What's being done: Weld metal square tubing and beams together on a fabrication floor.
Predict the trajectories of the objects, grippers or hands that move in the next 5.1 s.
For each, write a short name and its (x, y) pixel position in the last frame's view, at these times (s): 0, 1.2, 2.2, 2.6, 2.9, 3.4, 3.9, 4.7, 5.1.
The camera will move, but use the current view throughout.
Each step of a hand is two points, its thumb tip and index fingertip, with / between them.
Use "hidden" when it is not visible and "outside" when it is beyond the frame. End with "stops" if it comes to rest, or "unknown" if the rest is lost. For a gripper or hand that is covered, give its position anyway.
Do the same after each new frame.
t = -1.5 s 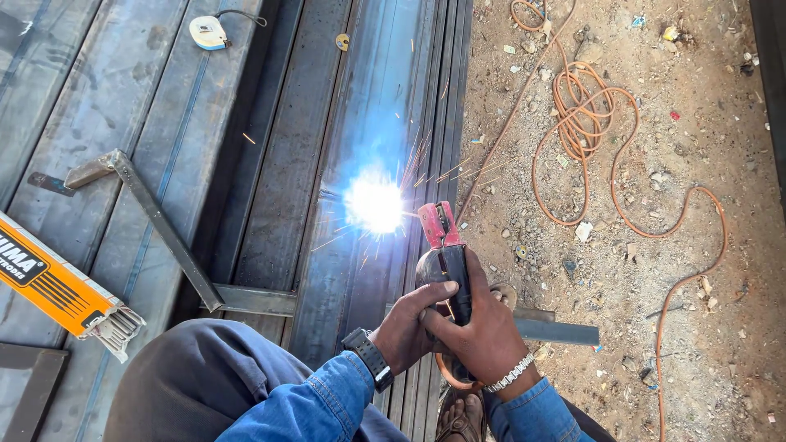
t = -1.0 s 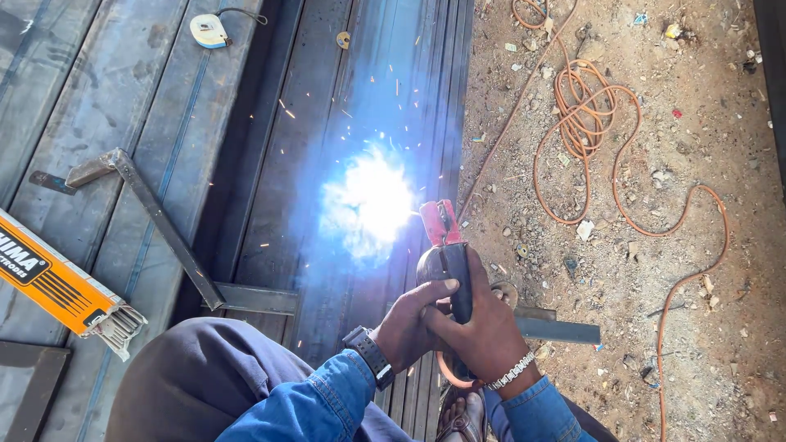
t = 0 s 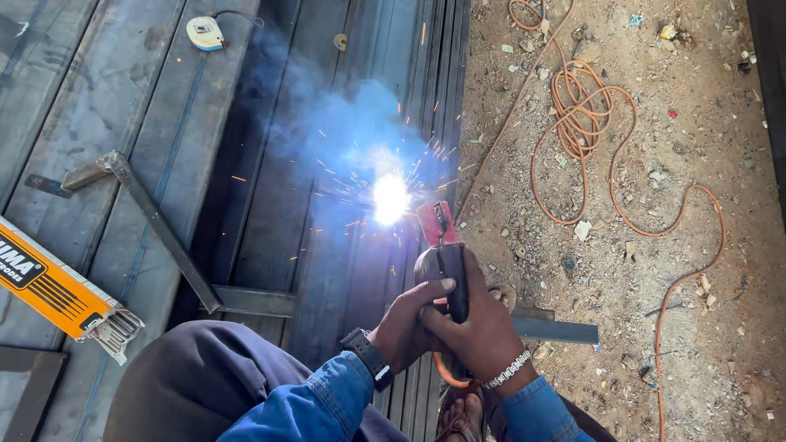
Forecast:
red and black electrode holder with welding rod: (447, 263) (446, 262) (444, 262) (447, 261) (446, 263) (445, 262) (448, 262) (467, 255) hidden
left hand: (446, 282)/(472, 301) (445, 280)/(468, 294) (443, 279)/(458, 289) (445, 280)/(463, 290) (444, 278)/(460, 290) (445, 278)/(460, 289) (447, 278)/(463, 285) (445, 287)/(471, 300) unknown
right hand: (426, 313)/(472, 246) (424, 311)/(471, 248) (424, 309)/(469, 247) (424, 308)/(471, 246) (423, 307)/(471, 246) (425, 309)/(470, 246) (427, 307)/(470, 242) (440, 315)/(499, 244) unknown

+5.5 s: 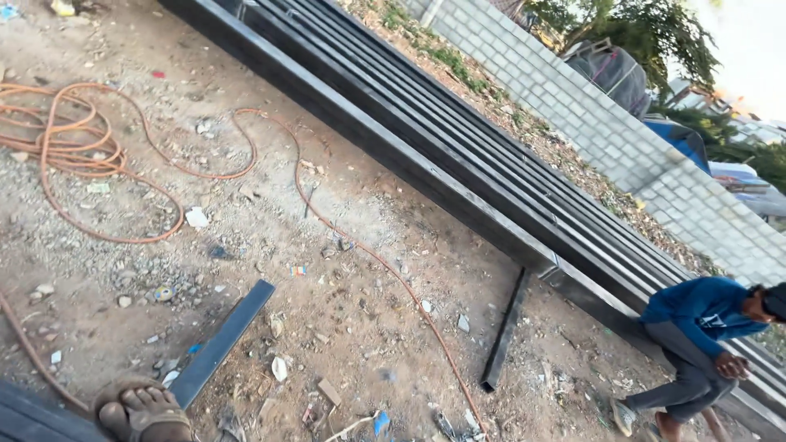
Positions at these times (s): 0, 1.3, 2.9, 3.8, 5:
L-shaped steel chipping hammer: hidden hidden (124, 209) outside outside
right hand: outside/(117, 393) outside (170, 316)/(164, 325) outside/(72, 433) outside

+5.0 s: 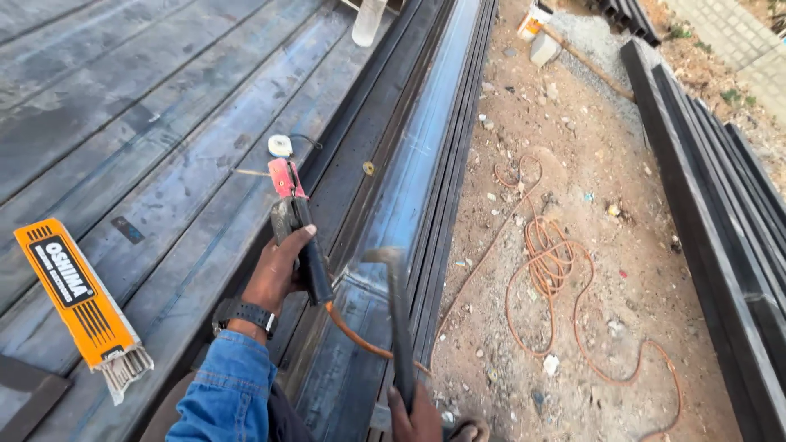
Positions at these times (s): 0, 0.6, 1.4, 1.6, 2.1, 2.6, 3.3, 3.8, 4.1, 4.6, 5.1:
red and black electrode holder with welding rod: (296, 227) (300, 232) (299, 230) (300, 233) (302, 236) (304, 235) (308, 230) (315, 234) stops
L-shaped steel chipping hammer: (399, 322) (418, 339) (413, 329) (423, 344) (402, 346) (420, 337) (400, 342) (402, 345) (405, 346) (432, 344) (421, 344)
left hand: (308, 229)/(312, 240) (310, 233)/(313, 243) (312, 233)/(314, 242) (312, 236)/(313, 244) (314, 237)/(314, 246) (318, 237)/(318, 242) (321, 234)/(324, 248) (327, 236)/(326, 245) stops
right hand: (392, 392)/(404, 390) (396, 404)/(409, 400) (396, 406)/(411, 402) (399, 410)/(419, 406) (393, 410)/(413, 400) (397, 409)/(416, 407) (387, 406)/(410, 399) (389, 402)/(414, 398) (391, 406)/(409, 404) (400, 408)/(420, 409) (396, 403)/(417, 401)

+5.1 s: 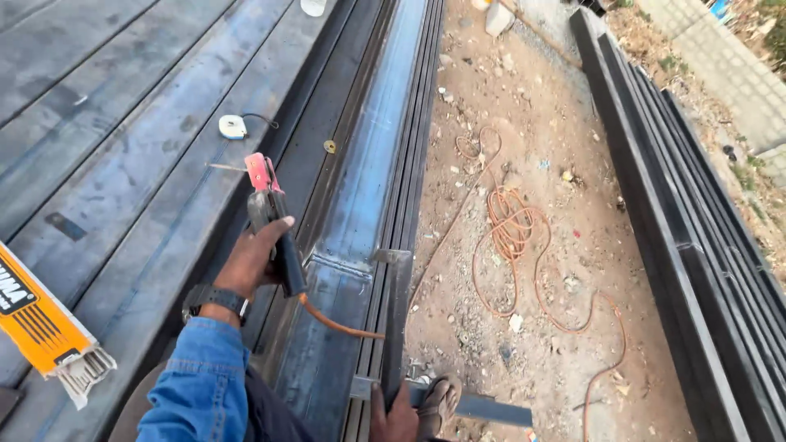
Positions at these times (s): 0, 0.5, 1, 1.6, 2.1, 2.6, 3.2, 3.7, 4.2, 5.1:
red and black electrode holder with welding rod: (271, 220) (275, 227) (281, 224) (279, 228) (280, 217) (322, 242) (318, 248) (371, 251) (414, 283) (420, 289)
L-shaped steel chipping hammer: (395, 322) (395, 327) (384, 340) (375, 344) (284, 335) (130, 319) (32, 316) (45, 337) (45, 337) (105, 268)
left hand: (288, 223)/(286, 234) (290, 225)/(288, 234) (299, 228)/(294, 244) (293, 230)/(292, 237) (296, 219)/(287, 221) (337, 255)/(313, 259) (332, 258)/(321, 271) (384, 260)/(358, 255) (341, 329)/(331, 315) (114, 291)/(86, 293)
right hand: (375, 383)/(396, 378) (379, 380)/(388, 384) (395, 369)/(381, 394) (384, 377)/(373, 407) unknown

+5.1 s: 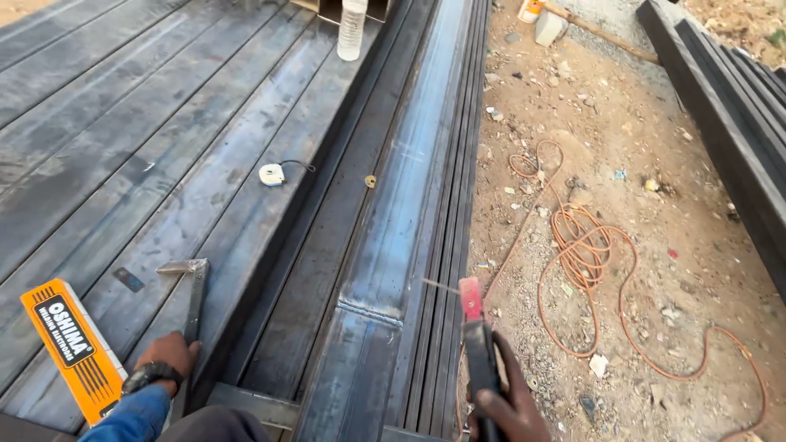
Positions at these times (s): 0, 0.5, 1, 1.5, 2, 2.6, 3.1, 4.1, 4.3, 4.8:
red and black electrode holder with welding rod: (480, 354) (412, 337) (395, 343) (392, 342) stops
L-shaped steel chipping hammer: (193, 322) (195, 343) stops
left hand: (200, 342)/(179, 343) (419, 369)/(435, 377) (404, 371)/(423, 371) (399, 368)/(418, 368) (399, 369)/(419, 370) (396, 365)/(416, 365) stops
right hand: (481, 386)/(498, 332) (402, 387)/(424, 314) (400, 399)/(405, 319) (395, 399)/(400, 318) (393, 400)/(397, 319) (394, 396)/(398, 319) stops

